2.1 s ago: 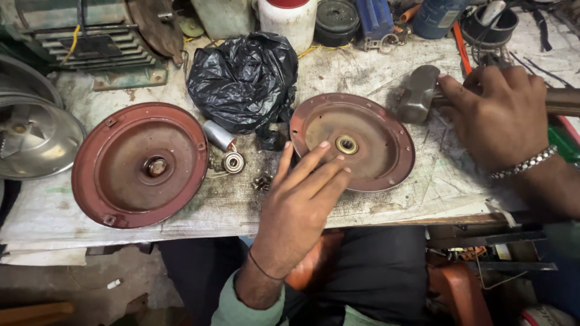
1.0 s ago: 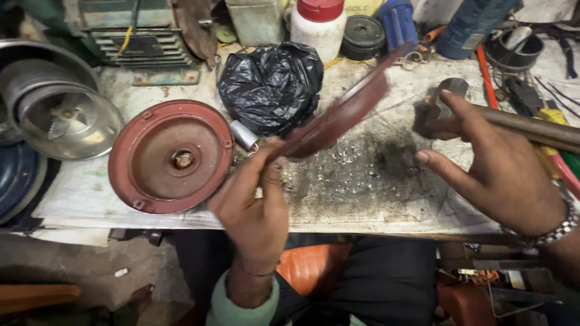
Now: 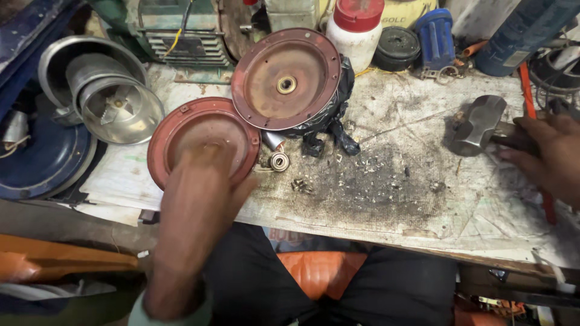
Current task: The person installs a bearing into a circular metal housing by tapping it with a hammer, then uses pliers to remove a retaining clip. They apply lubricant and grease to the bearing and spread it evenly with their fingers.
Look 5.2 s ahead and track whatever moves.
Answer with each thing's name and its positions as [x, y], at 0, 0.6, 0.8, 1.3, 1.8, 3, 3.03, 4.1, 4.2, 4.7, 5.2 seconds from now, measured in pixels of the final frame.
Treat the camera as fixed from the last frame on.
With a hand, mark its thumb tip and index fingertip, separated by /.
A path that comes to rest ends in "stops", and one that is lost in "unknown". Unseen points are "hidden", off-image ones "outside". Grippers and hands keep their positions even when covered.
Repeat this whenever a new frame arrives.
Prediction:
red round housing with three tabs: [205, 143] [187, 143] [193, 168] [411, 190] [418, 162] [430, 160] [430, 161] [441, 160] [444, 162] [450, 160] [448, 159]
hammer with wooden handle: [512, 136] [482, 127] [455, 125] [476, 129] [494, 105] [526, 124] stops
small steel ball bearing: [279, 162] [279, 162] [279, 162] [279, 162] [279, 162] [357, 146] [358, 146] [414, 163] [408, 157] [415, 158] [419, 169]
left hand: [254, 180]/[235, 151] [167, 196]/[181, 172] [151, 230]/[175, 198] [367, 247]/[375, 229] [374, 225]/[390, 203] [328, 145]/[350, 143] [329, 145]/[351, 143] [394, 158]/[410, 158] [383, 149]/[403, 149] [416, 180]/[412, 165] [415, 179]/[420, 169]
right hand: [504, 152]/[519, 117] [480, 143]/[491, 120] [448, 146]/[454, 108] [485, 150]/[493, 115] [496, 131]/[520, 100] [477, 172]/[503, 135] [477, 170]/[504, 134] [481, 154]/[497, 130] [484, 155]/[498, 129] [491, 156]/[503, 135] [484, 156]/[497, 133]

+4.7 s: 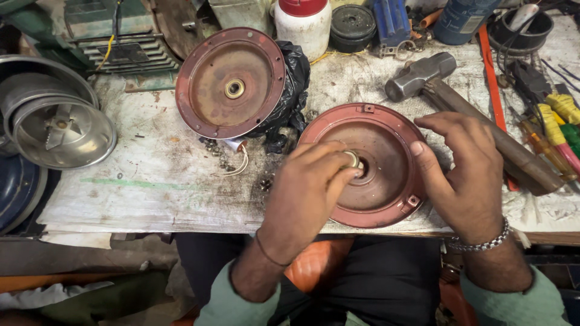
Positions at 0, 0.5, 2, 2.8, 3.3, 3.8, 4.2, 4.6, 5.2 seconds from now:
hammer with wooden handle: [458, 106] [458, 106] [458, 106] [443, 91] [456, 79] [425, 136] [399, 157] [405, 151] [399, 156]
small steel ball bearing: [350, 159] [361, 165] [360, 164] [357, 169] stops
left hand: [354, 178]/[350, 165] [359, 174]/[362, 165] [358, 174]/[349, 168] [321, 162]/[301, 125] [315, 168]/[301, 124] [313, 167]/[303, 123] [315, 169]/[305, 126] stops
right hand: [416, 146]/[423, 126] [412, 146]/[420, 124] [401, 151]/[413, 122] [468, 124]/[474, 84] [457, 114]/[476, 87] [431, 171]/[428, 122] [407, 193]/[397, 142] [415, 190]/[403, 134] [417, 191]/[410, 140]

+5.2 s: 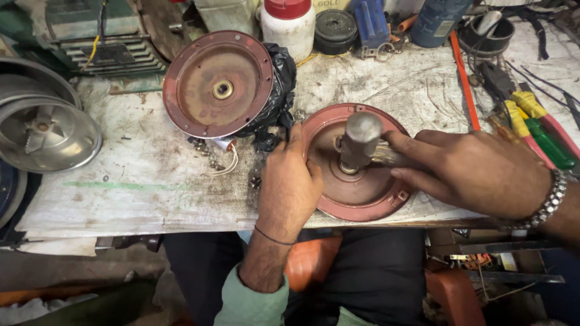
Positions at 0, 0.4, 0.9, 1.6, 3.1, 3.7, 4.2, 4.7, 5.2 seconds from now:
red round housing with three tabs: [356, 162] [356, 161] [356, 161] [338, 147] [350, 136] [348, 138] [358, 136] stops
hammer with wooden handle: [384, 151] [387, 152] [385, 158] [440, 103] hidden [455, 148] [455, 148] hidden hidden
small steel ball bearing: [348, 168] hidden hidden [331, 150] [344, 140] [343, 142] [353, 139] stops
pliers with yellow and red handles: [523, 110] [523, 110] [523, 110] [523, 110] [523, 110] [528, 108] [541, 97] [443, 141] [434, 117]
left hand: [309, 162]/[297, 121] [308, 160]/[296, 120] [308, 162]/[296, 122] [286, 149]/[280, 110] [288, 150]/[274, 119] [313, 171]/[295, 139] [351, 209]/[300, 128] [340, 191]/[354, 178] [367, 191]/[369, 174]
right hand: [401, 182]/[393, 136] [398, 183]/[389, 131] [402, 189]/[389, 141] [452, 125]/[447, 85] [419, 158]/[415, 125] [526, 122]/[556, 104] [541, 108]/[559, 99] [487, 154]/[477, 150] [480, 131]/[459, 132]

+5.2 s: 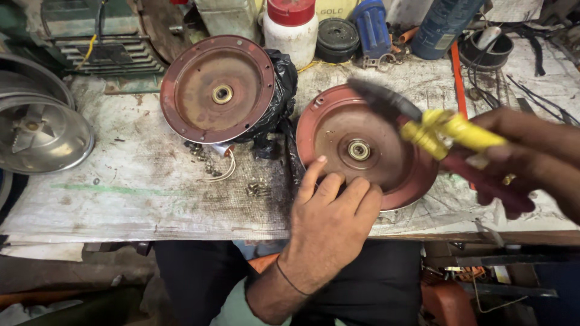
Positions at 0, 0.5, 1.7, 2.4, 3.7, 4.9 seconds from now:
red round housing with three tabs: [366, 148] [365, 148] [304, 104] [345, 169] stops
hammer with wooden handle: hidden hidden [386, 163] [444, 121] [452, 125] [452, 125]
small steel ball bearing: [359, 150] [355, 152] hidden [340, 171] [343, 167] [343, 167]
pliers with yellow and red handles: [439, 133] [427, 171] [537, 106] stops
small amber-handled screwdriver: [497, 147] [497, 147] hidden hidden [359, 174] [349, 165]
left hand: [371, 205]/[373, 188] [380, 206]/[374, 193] [284, 165]/[287, 141] [335, 217]/[354, 200] [318, 176]/[293, 137] [306, 185]/[302, 141]
right hand: [484, 149]/[462, 148] [466, 173]/[452, 176] [438, 173]/[442, 140] [447, 154]/[475, 151] [379, 197]/[370, 176] [385, 192]/[366, 174]

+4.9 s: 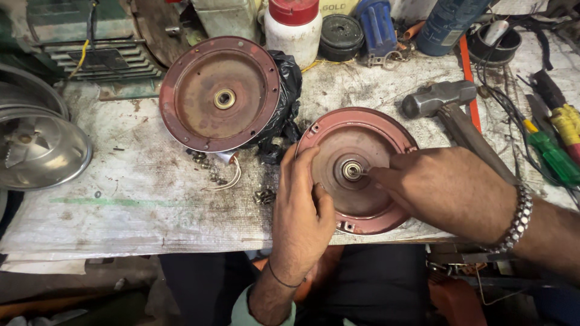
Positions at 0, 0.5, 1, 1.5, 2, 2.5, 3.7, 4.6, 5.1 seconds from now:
left hand: [316, 190]/[312, 146] [317, 189]/[312, 146] [320, 188]/[320, 160] [320, 187]/[319, 158] [321, 192]/[319, 171] [321, 194]/[319, 177] [317, 191]/[307, 159] stops
right hand: [396, 195]/[375, 176] [406, 203]/[371, 175] [372, 223]/[357, 195] [380, 178]/[370, 173] [385, 213]/[375, 191] [378, 187]/[367, 183] [388, 184]/[381, 172] [367, 185]/[385, 178] [364, 186]/[375, 172]

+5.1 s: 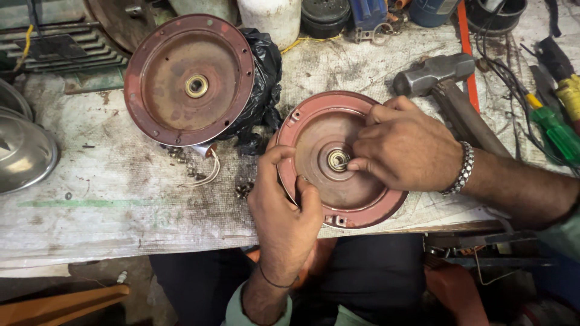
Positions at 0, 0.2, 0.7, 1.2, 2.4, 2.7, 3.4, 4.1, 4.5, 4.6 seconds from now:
red round housing with three tabs: [342, 159] [343, 158] [342, 160] [343, 160] [353, 162] [354, 161] [356, 146] [348, 158] stops
small steel ball bearing: [338, 160] [338, 160] [338, 160] [338, 160] [338, 160] [338, 160] [346, 148] [341, 160] stops
small amber-handled screwdriver: [346, 164] [347, 163] [358, 161] [354, 156] [408, 104] [426, 143] [466, 172] [437, 144] [430, 168] hidden
left hand: [300, 181]/[289, 150] [302, 179]/[293, 152] [298, 181]/[289, 151] [299, 181]/[293, 150] [312, 172]/[294, 148] [302, 177]/[294, 146] [297, 178]/[291, 147] [333, 191]/[295, 168] [375, 230]/[354, 207] [381, 242]/[362, 212]
right hand: [351, 174]/[363, 158] [352, 173]/[362, 158] [368, 177]/[363, 154] [366, 165]/[365, 146] [402, 128]/[418, 96] [417, 162]/[433, 131] [416, 179]/[439, 123] [426, 160]/[447, 117] [439, 163]/[451, 138] [463, 152]/[474, 130]

